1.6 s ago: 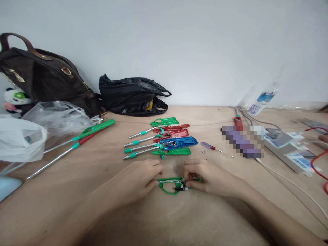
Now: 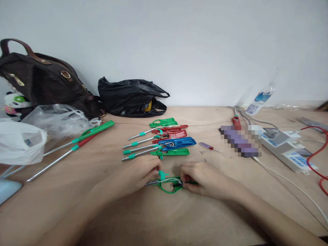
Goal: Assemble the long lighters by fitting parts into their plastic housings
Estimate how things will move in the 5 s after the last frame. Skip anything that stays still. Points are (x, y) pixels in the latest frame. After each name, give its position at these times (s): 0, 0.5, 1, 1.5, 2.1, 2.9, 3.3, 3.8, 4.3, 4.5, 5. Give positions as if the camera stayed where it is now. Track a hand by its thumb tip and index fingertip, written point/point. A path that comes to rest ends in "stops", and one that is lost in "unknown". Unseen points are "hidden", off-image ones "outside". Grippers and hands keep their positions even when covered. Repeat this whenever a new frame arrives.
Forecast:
teal plastic trigger: (162, 175) (168, 184) (167, 184) (168, 183) (172, 183) (173, 184) (173, 184) (173, 184) (172, 183) stops
left hand: (157, 168)/(156, 177) (159, 180)/(163, 188) (159, 180)/(163, 188) (161, 179)/(165, 186) (164, 182)/(167, 185) (170, 178)/(169, 185) (170, 179)/(169, 184) (172, 180)/(169, 184) (169, 179)/(169, 184) (169, 178)/(169, 182) (168, 179)/(171, 179)
right hand: (187, 184)/(186, 187) (187, 183)/(186, 185) (187, 184)/(187, 186) (185, 182)/(185, 185) (185, 182)/(186, 185) (185, 182)/(183, 185) (185, 182)/(184, 185) (185, 183)/(183, 185) (182, 179)/(182, 184) stops

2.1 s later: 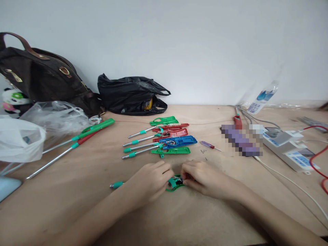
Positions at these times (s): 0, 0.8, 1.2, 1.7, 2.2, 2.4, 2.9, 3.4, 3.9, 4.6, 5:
left hand: (165, 181)/(167, 183) (171, 177)/(169, 184) (171, 178)/(170, 183) (173, 179)/(170, 183) (170, 177)/(170, 183) (170, 176)/(169, 181) (169, 177)/(171, 178) (169, 176)/(170, 179) (170, 174)/(170, 178) (169, 176)/(169, 181) (169, 183)/(170, 183)

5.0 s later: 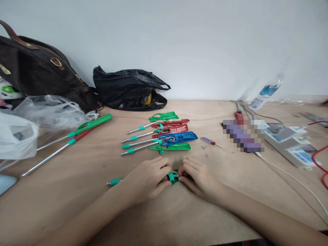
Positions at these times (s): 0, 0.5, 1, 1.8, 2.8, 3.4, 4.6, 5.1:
green long lighter body with metal tube: (172, 178) (172, 178) (172, 177) (173, 177) (168, 176) (166, 172) (169, 167) (169, 167)
teal plastic trigger: (171, 176) (171, 176) (171, 177) (172, 177) (169, 175) (170, 170) (171, 166) (171, 167)
green housing cover half: (173, 146) (173, 146) (173, 146) (173, 146) (173, 146) (173, 146) (183, 150) (179, 160)
left hand: (168, 180)/(169, 179) (168, 182)/(169, 179) (168, 179)/(167, 180) (166, 180)/(166, 180) (158, 172)/(157, 180) (149, 166)/(150, 172) (150, 163)/(151, 167) (152, 164)/(154, 167)
right hand: (180, 175)/(182, 180) (181, 175)/(183, 180) (181, 176)/(184, 179) (180, 180)/(181, 184) (176, 179)/(173, 176) (177, 173)/(175, 172) (195, 146)/(190, 145) (189, 151)/(190, 153)

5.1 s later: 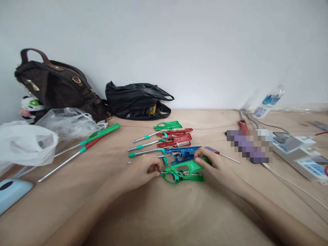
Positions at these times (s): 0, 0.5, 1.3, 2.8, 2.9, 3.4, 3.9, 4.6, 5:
green housing cover half: (184, 169) (182, 171) (178, 175) stops
left hand: (158, 173)/(159, 175) (156, 172)/(161, 173) (150, 174)/(160, 172) (171, 181)/(170, 175) (170, 182)/(170, 175) (170, 183)/(169, 176) (172, 182)/(168, 176) (168, 178)/(166, 176) (166, 173)/(166, 175)
right hand: (194, 160)/(195, 162) (186, 175)/(187, 169) (184, 180)/(182, 173) (184, 180)/(181, 171) (184, 180)/(180, 171) (184, 179)/(180, 170) (184, 180)/(180, 171) (184, 187)/(179, 177) (184, 183)/(187, 185)

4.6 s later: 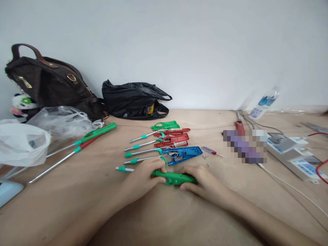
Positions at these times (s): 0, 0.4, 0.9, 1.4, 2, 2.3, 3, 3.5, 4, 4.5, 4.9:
green long lighter body with metal tube: (170, 179) (170, 178) (169, 177) (174, 180) (175, 171) (174, 174) (172, 180) (171, 182) (173, 184) (172, 178) (177, 178)
green housing cover half: (175, 178) (174, 176) (173, 177) (176, 180) (178, 173) (176, 175) (175, 181) (174, 182) (175, 185) (176, 177) (180, 178)
left hand: (164, 178)/(163, 177) (162, 174)/(162, 176) (165, 175)/(165, 175) (171, 179)/(173, 178) (140, 160)/(141, 161) (146, 166)/(146, 168) (171, 183)/(158, 180) (166, 178)/(159, 188) (170, 186)/(166, 193) (166, 178)/(166, 177) (169, 181)/(176, 178)
right hand: (180, 187)/(176, 178) (181, 183)/(184, 186) (180, 180)/(184, 185) (181, 182)/(183, 189) (185, 175)/(187, 182) (183, 177)/(185, 184) (179, 181)/(182, 188) (179, 184)/(182, 189) (175, 186)/(178, 191) (181, 179)/(182, 178) (183, 182)/(181, 179)

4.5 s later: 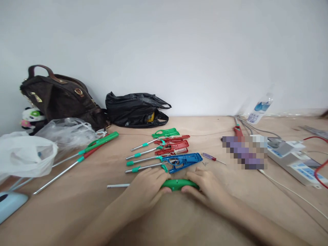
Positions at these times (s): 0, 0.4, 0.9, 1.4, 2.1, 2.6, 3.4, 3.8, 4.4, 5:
small purple-handled screwdriver: (214, 159) (214, 159) (214, 159) (214, 159) (214, 159) (214, 159) (214, 159) (214, 159) (208, 151) (198, 163)
left hand: (167, 186)/(168, 184) (171, 188)/(177, 186) (177, 191)/(177, 193) (177, 190)/(177, 194) (175, 189)/(177, 194) (177, 191)/(177, 194) stops
right hand: (183, 187)/(183, 185) (185, 190)/(183, 187) (215, 166)/(212, 170) (215, 172)/(215, 177) (213, 169)/(211, 173) (192, 184)/(191, 190) (188, 181)/(190, 188) (187, 180)/(191, 187) (209, 151)/(208, 152) (207, 157)/(203, 155)

